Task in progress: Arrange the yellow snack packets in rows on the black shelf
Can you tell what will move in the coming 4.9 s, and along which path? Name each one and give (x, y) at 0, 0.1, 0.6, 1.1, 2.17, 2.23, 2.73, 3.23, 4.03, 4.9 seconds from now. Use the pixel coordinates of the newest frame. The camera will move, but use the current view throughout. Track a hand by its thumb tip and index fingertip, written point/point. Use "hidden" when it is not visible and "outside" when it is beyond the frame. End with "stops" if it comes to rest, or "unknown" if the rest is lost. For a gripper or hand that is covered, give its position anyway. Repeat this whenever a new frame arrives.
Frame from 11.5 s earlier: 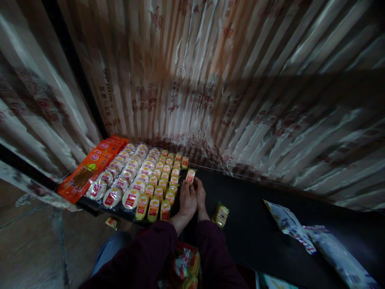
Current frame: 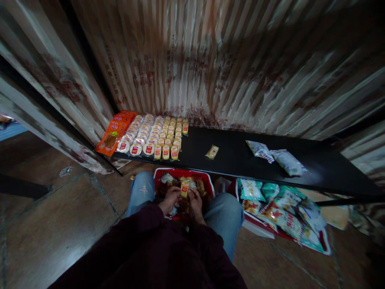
yellow snack packet with red label: (185, 189) (186, 187) (189, 183) (190, 181) (189, 178) (189, 178) (186, 180) (187, 181) (187, 181) (191, 180)
left hand: (183, 192)/(180, 191) (184, 191)/(181, 190) (185, 188)/(183, 186) (186, 187)/(184, 185) (188, 183)/(186, 183) (187, 183)/(186, 183) (185, 182)/(185, 184) (184, 183)/(185, 186) (189, 185)/(185, 185) (188, 188)/(186, 184)

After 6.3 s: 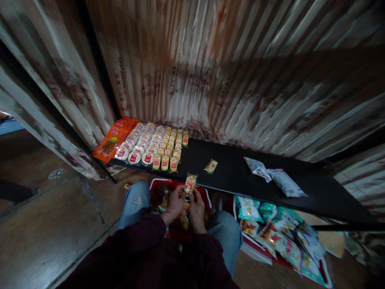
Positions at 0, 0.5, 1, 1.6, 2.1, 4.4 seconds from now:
yellow snack packet with red label: (190, 184) (192, 172) (192, 162) (192, 156) (191, 149) (187, 147)
left hand: (185, 195)/(188, 188) (187, 183)/(189, 174) (187, 173)/(189, 165) (187, 166)/(189, 158) (191, 157)/(191, 153) unknown
right hand: (191, 192)/(191, 187) (193, 179)/(193, 175) (193, 168)/(195, 164) (193, 162)/(194, 158) (192, 155)/(193, 152) (191, 156)/(191, 151)

